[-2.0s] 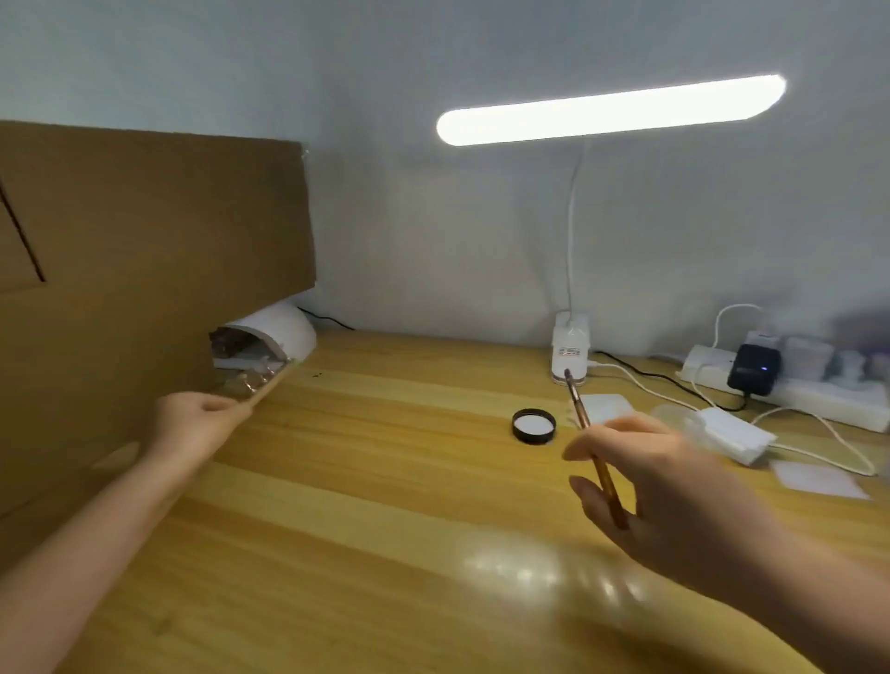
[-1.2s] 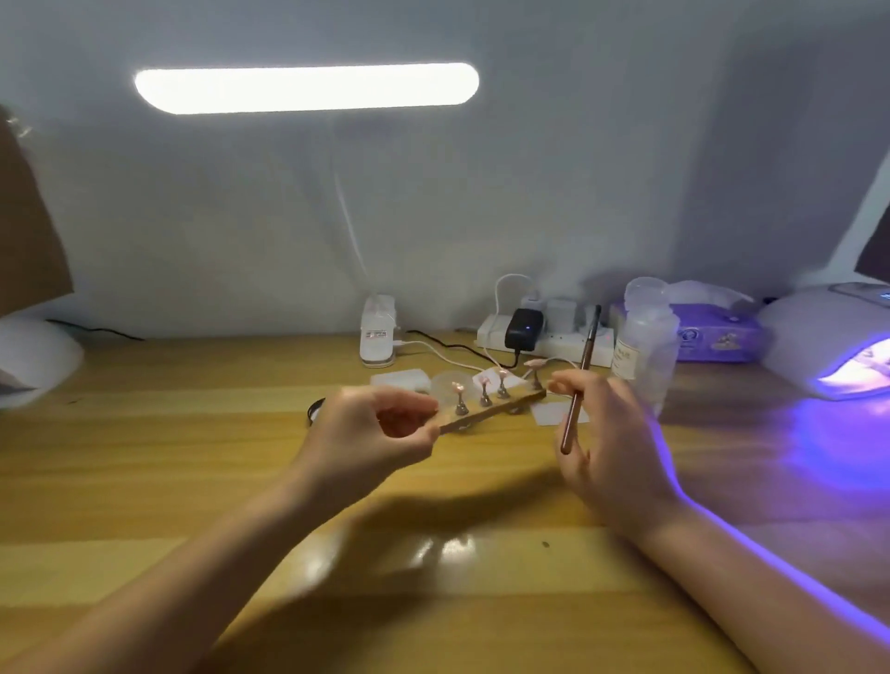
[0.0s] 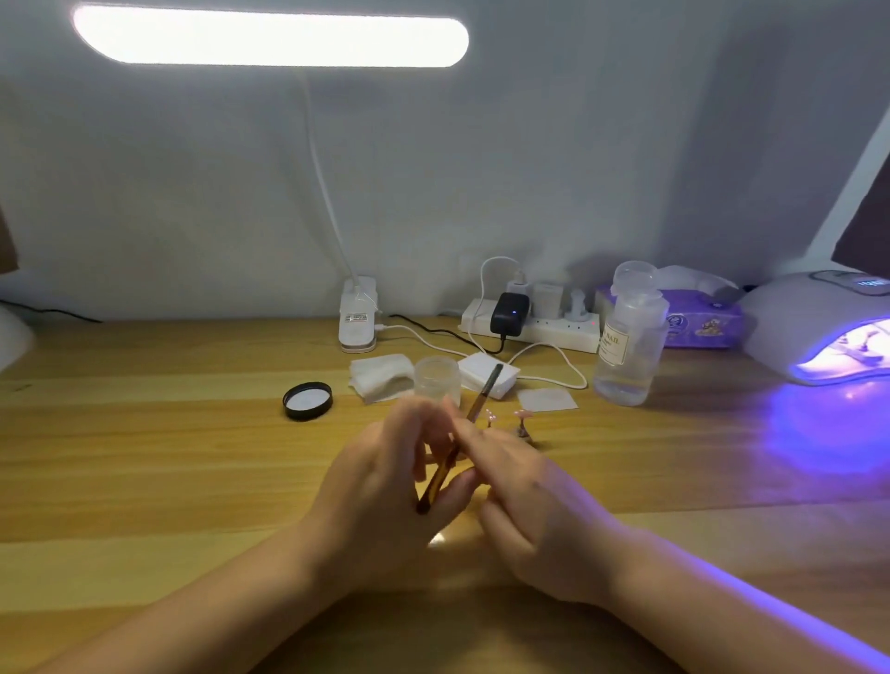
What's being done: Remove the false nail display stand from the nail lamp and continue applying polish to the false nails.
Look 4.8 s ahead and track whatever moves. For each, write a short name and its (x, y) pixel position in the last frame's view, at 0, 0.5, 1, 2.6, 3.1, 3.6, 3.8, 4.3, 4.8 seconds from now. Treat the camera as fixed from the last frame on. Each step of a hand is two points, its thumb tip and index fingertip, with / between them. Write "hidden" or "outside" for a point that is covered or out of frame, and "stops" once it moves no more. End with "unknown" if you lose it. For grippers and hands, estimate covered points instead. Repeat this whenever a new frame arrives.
brown nail brush: (460, 439) (425, 421) (398, 430) hidden hidden (438, 465) (435, 479) (377, 302) (423, 336)
pink false nail on metal holder: (523, 424) (523, 424) (522, 420) (512, 399) stops
left hand: (478, 473)/(452, 424) (440, 432)/(456, 399) (416, 416)/(429, 401) unknown
right hand: (472, 495)/(443, 392) (525, 403)/(530, 384) (508, 426)/(533, 421) (513, 410)/(504, 396) (515, 411)/(506, 393) (515, 410)/(505, 393) (517, 409)/(508, 393) (515, 411)/(507, 396) (516, 412)/(504, 401)

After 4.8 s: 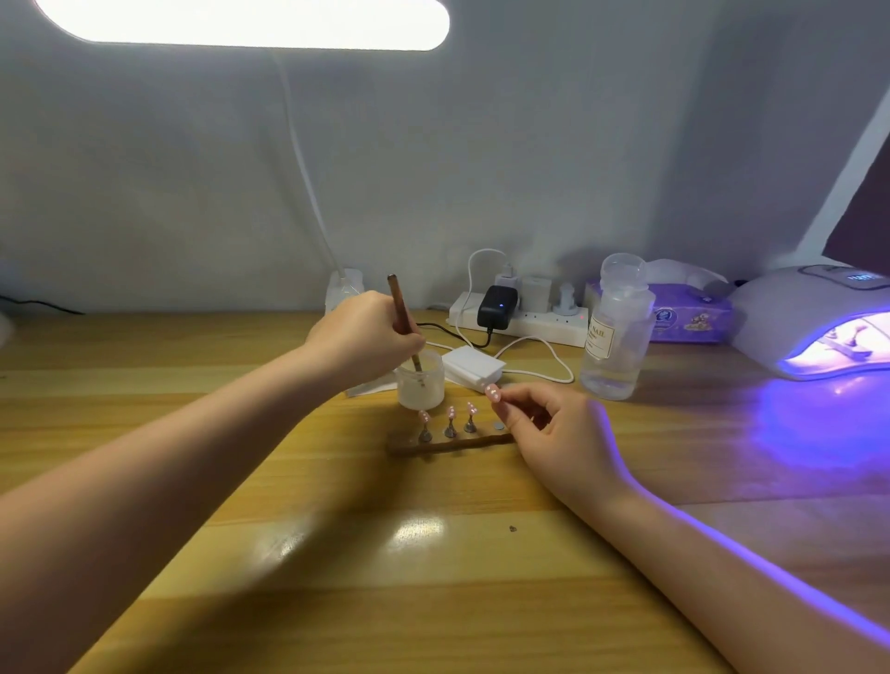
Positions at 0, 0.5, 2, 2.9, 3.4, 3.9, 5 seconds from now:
brown nail brush: (406, 328) (397, 305) (406, 446) (410, 446) (407, 448) (405, 459) (399, 435)
left hand: (423, 330)/(419, 341) (414, 299)/(410, 314) (443, 422)/(455, 410) (443, 424)/(457, 412) (440, 425)/(454, 415) (438, 427)/(453, 432) (425, 410)/(444, 402)

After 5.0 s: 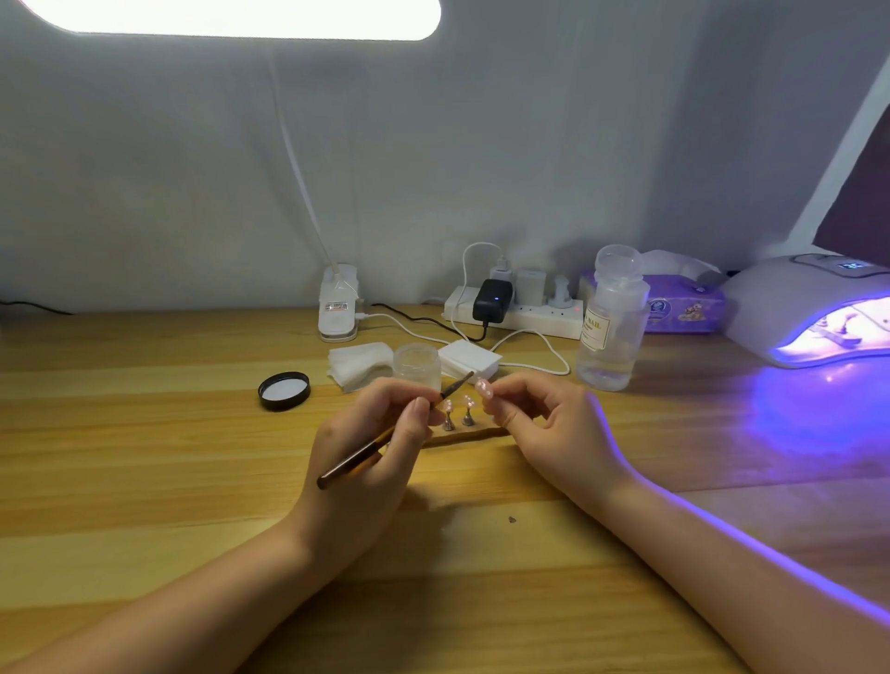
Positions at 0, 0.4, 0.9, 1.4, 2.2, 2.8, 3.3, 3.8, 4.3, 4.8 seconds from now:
brown nail brush: (396, 429) (401, 442) (397, 433) (397, 432) (389, 424) (402, 439) (397, 425) (401, 440) (401, 440) (396, 453)
left hand: (423, 404)/(441, 395) (432, 417)/(450, 403) (423, 405)/(441, 402) (424, 407)/(442, 400) (415, 400)/(437, 395) (431, 414)/(452, 408) (421, 404)/(442, 393) (431, 416)/(451, 402) (434, 412)/(450, 397) (429, 424)/(448, 423)

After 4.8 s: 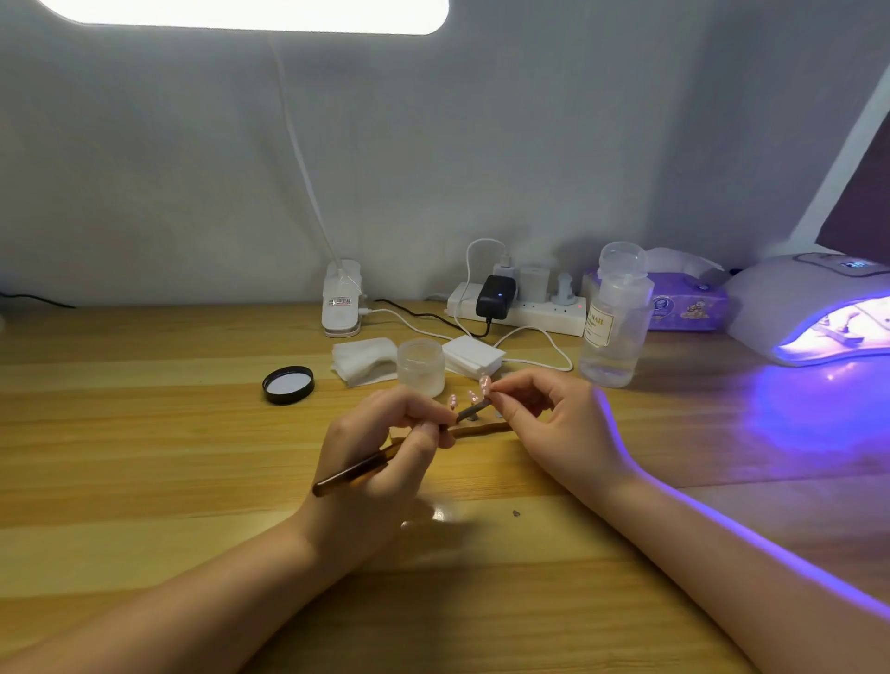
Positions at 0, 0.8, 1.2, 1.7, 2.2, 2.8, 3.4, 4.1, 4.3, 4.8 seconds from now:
brown nail brush: (402, 446) (397, 425) (397, 420) (403, 432) (398, 417) (406, 440) (409, 444) (403, 440) (409, 424) (401, 419)
left hand: (435, 418)/(454, 417) (423, 395)/(445, 396) (416, 394)/(443, 391) (431, 403)/(459, 401) (420, 394)/(444, 389) (434, 412)/(458, 406) (437, 415)/(460, 411) (432, 410)/(456, 407) (437, 406)/(455, 387) (431, 395)/(448, 387)

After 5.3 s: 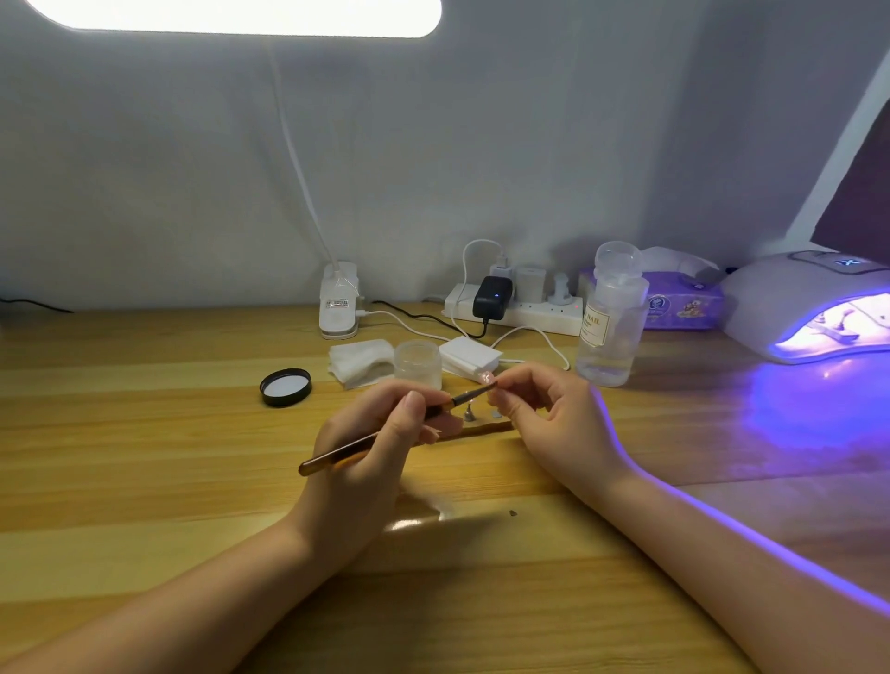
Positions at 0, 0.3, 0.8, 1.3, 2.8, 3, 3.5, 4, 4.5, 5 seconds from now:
brown nail brush: (398, 428) (396, 419) (402, 435) (398, 420) (403, 442) (376, 408) (384, 411) (392, 415) (402, 420) (406, 424)
wooden false nail display stand: (463, 429) (463, 429) (463, 429) (463, 429) (463, 429) (463, 429) (463, 429) (463, 435) (477, 431) (481, 431)
pink false nail on metal holder: (488, 379) (487, 379) (489, 381) (485, 382) (492, 378) (508, 370) (499, 399) (512, 394) (525, 389) (525, 384)
pink false nail on metal holder: (469, 410) (469, 410) (469, 410) (469, 410) (469, 410) (469, 410) (469, 410) (489, 404) stops
left hand: (420, 395)/(450, 395) (420, 391)/(441, 388) (425, 402)/(456, 402) (421, 398)/(444, 386) (428, 405)/(458, 401) (402, 375)/(418, 364) (410, 387)/(422, 367) (424, 396)/(433, 376) (433, 404)/(444, 382) (441, 406)/(447, 383)
right hand: (495, 396)/(484, 387) (491, 398)/(485, 389) (492, 396)/(485, 389) (488, 397)/(482, 388) (494, 393)/(487, 385) (502, 381)/(500, 372) (491, 403)/(497, 405) (481, 416)/(500, 428) (490, 395)/(494, 399) (496, 398)/(499, 401)

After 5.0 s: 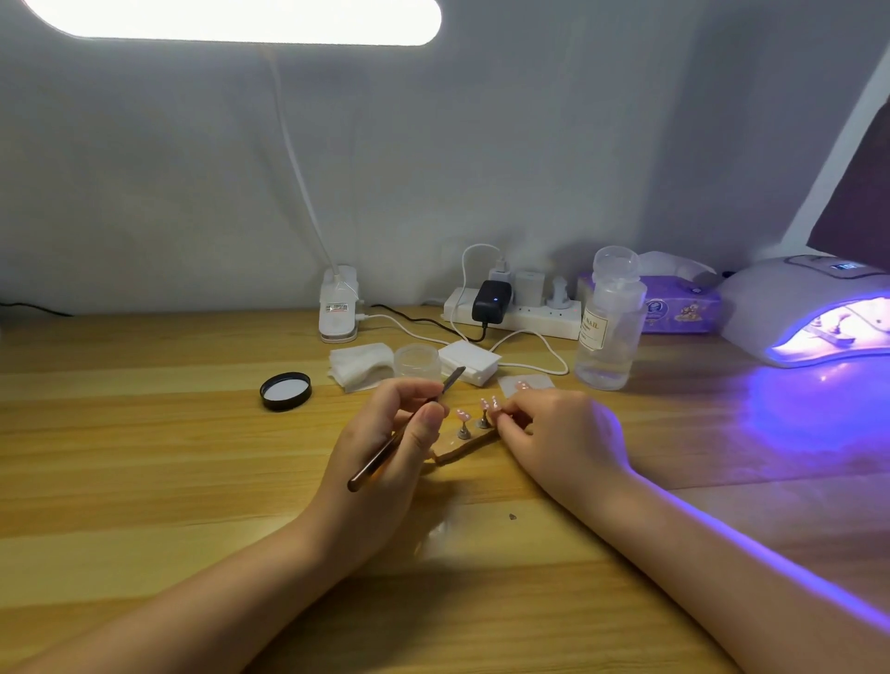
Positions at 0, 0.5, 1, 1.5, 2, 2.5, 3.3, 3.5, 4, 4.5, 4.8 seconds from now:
brown nail brush: (406, 428) (419, 438) (415, 449) (407, 449) (406, 430) (403, 443) (404, 429) (405, 428) (404, 440) (404, 440) (411, 440)
pink false nail on metal holder: (495, 407) (488, 393) stops
left hand: (441, 410)/(447, 387) (448, 418)/(464, 396) (444, 423)/(463, 416) (439, 419)/(462, 416) (434, 407)/(450, 395) (431, 412)/(457, 407) (431, 403)/(451, 396) (431, 409)/(449, 390) (433, 414)/(455, 405) stops
right hand: (495, 402)/(498, 405) (491, 401)/(484, 391) (496, 399)/(487, 387) (495, 400)/(486, 385) (490, 402)/(482, 391) stops

